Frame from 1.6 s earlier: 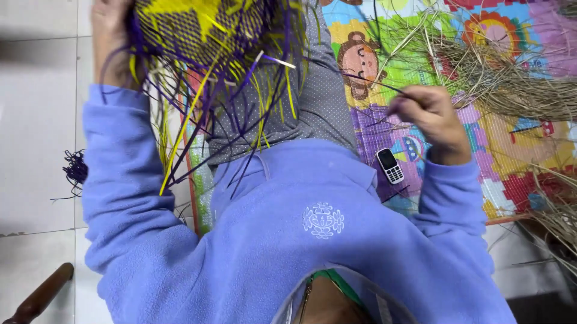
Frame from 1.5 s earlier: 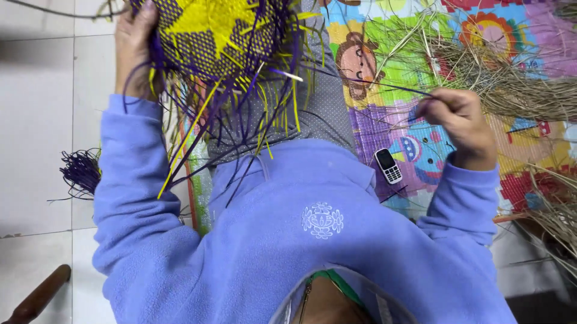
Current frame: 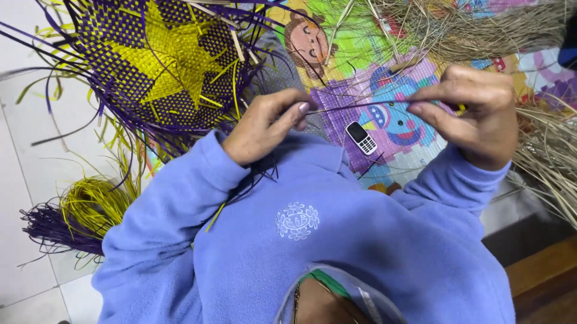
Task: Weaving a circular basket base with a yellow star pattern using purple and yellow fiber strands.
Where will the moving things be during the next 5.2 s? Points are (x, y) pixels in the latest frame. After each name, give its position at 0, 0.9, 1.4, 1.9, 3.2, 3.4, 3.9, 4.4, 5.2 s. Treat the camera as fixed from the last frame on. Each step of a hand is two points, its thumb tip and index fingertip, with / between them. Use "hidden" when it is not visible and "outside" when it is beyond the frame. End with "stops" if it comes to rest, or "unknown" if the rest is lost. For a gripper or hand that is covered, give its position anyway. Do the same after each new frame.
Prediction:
purple fiber strand: (356, 105) (313, 98) (317, 125) (342, 101) (308, 28) (311, 28) (293, 69) (336, 39) (383, 58)
left hand: (304, 110)/(314, 102) (292, 107)/(295, 107) (296, 127)/(299, 124) (292, 130)/(295, 127) (292, 132)/(294, 130) (304, 129)/(301, 117) (285, 89)/(291, 74) (270, 90)/(272, 88) (270, 90)/(264, 83)
right hand: (409, 111)/(411, 99) (333, 98)/(335, 82) (337, 126)/(339, 127) (389, 81)/(388, 75) (339, 23)/(335, 22) (336, 28)/(334, 28) (296, 73)/(310, 84) (407, 6)/(408, 4) (478, 37)/(477, 42)

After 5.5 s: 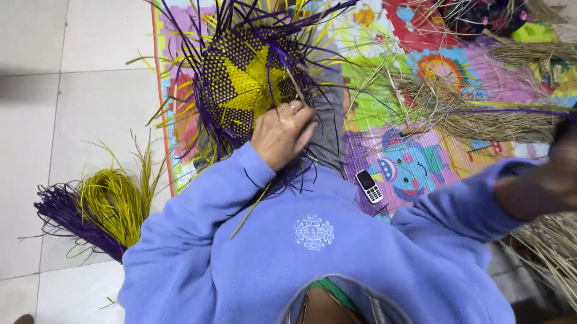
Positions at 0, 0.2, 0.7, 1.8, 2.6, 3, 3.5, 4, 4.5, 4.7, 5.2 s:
purple fiber strand: (505, 111) (369, 112) (308, 152) hidden (199, 131) (238, 130) (256, 108) (333, 121) (369, 68) (368, 55) (358, 45)
yellow fiber strand: hidden hidden hidden hidden hidden hidden hidden (209, 187) (220, 222) (221, 219) (223, 212)
left hand: (310, 126)/(309, 115) (324, 141)/(330, 124) (315, 155)/(318, 161) outside (212, 145)/(218, 144) (246, 138)/(253, 124) (276, 146)/(278, 137) (236, 130)/(250, 136) (247, 136)/(255, 141) (251, 137)/(262, 140) (266, 147)/(276, 152)
right hand: (549, 131)/(548, 119) (409, 122)/(408, 116) (327, 161)/(331, 169) (332, 194)/(342, 197) (303, 173)/(316, 170) (275, 147)/(278, 153) (275, 135)/(280, 141) (364, 126)/(349, 120) (398, 57)/(392, 57) (397, 45)/(392, 41) (392, 32)/(386, 30)

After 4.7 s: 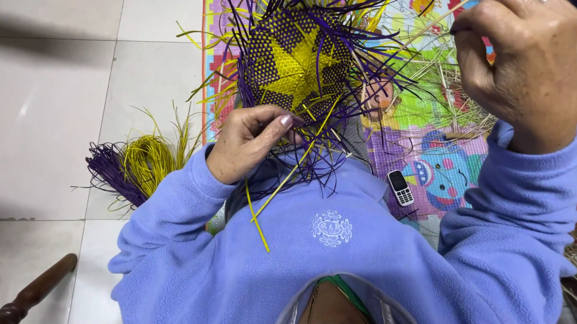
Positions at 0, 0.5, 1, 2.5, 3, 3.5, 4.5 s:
purple fiber strand: (428, 41) (417, 29) (417, 31) (368, 97) (324, 92) hidden hidden
yellow fiber strand: (251, 202) (253, 195) (257, 189) (255, 174) (261, 156) (297, 117) (259, 120)
left hand: (288, 122)/(298, 127) (303, 134)/(312, 140) (308, 137)/(309, 146) (293, 118)/(302, 132) (294, 122)/(304, 132) (245, 149)/(261, 153) (200, 138)/(203, 129)
right hand: (466, 30)/(461, 26) (462, 15)/(455, 13) (458, 20)/(452, 14) (389, 97)/(386, 93) (338, 115)/(336, 108) (363, 95)/(358, 92) (339, 104)/(334, 110)

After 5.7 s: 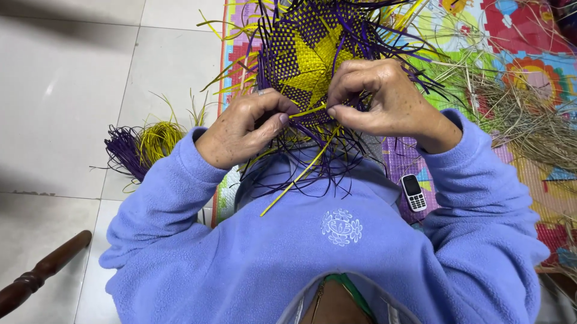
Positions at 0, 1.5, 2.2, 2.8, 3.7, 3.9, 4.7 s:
purple and yellow woven basket base: (314, 61) (314, 61) (320, 64) (342, 69) (358, 71) (351, 70) (353, 69)
yellow fiber strand: (307, 112) (270, 58) (280, 64) (297, 108) (307, 97) (308, 86) (300, 86)
left hand: (281, 119)/(293, 115) (218, 4)/(220, 6) (266, 56)/(275, 52) (293, 96)/(293, 93) (290, 101)/(282, 122) (289, 95)/(292, 105) (291, 90)/(291, 92)
right hand: (337, 114)/(334, 110) (308, 67)/(305, 64) (309, 66)/(307, 63) (311, 107)/(302, 104) (326, 98)/(324, 94) (328, 84)/(326, 78) (319, 83)/(323, 80)

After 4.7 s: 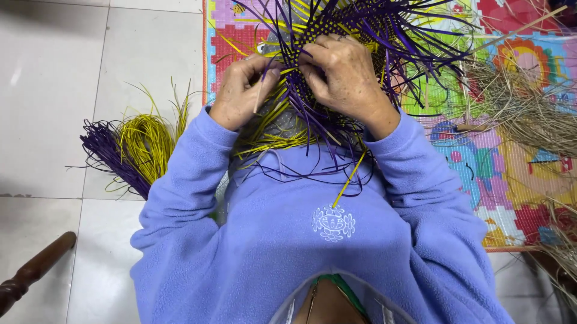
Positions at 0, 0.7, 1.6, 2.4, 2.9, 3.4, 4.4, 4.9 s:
purple and yellow woven basket base: (343, 52) (340, 52) (339, 50) (330, 48) (330, 48) (330, 46) (326, 46) (333, 42)
yellow fiber strand: (287, 71) (280, 69) (264, 77) (258, 80) (255, 88) (254, 85) hidden hidden
left hand: (277, 75)/(277, 78) (280, 78)/(278, 73) (281, 74)/(282, 71) (276, 77)/(276, 78) (273, 87)/(275, 87) (273, 80)/(272, 82) (270, 76)/(275, 77) (275, 80)/(269, 80)
right hand: (307, 67)/(310, 64) (304, 64)/(306, 60) (300, 63)/(304, 64) (304, 85)/(315, 54) (283, 80)/(277, 76) (298, 80)/(296, 64) (285, 88)/(277, 76) (278, 63)/(270, 55)

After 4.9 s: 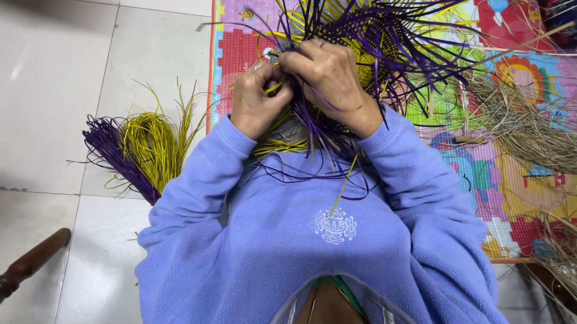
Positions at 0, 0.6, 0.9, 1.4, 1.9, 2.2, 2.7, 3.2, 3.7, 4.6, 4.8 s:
purple and yellow woven basket base: (347, 52) (345, 52) (342, 52) (347, 53) (340, 61) (340, 64) (339, 62) (344, 59) (349, 60) (350, 56) (350, 54)
left hand: (286, 85)/(280, 85) (285, 82)/(284, 76) (283, 73)/(285, 77) (288, 84)/(284, 81) (289, 83)/(289, 85) (290, 84)/(284, 84) (296, 88)/(288, 87) (293, 91)/(269, 62) (298, 90)/(285, 79) (291, 94)/(286, 81) (292, 94)/(290, 82)
right hand: (291, 69)/(284, 61) (298, 72)/(297, 65) (299, 84)/(293, 80) (304, 70)/(298, 62) (295, 101)/(296, 102) (296, 111)/(297, 111) (300, 107)/(305, 93) (305, 105)/(302, 93) (318, 92)/(310, 79) (304, 83)/(295, 70) (301, 81)/(297, 72)

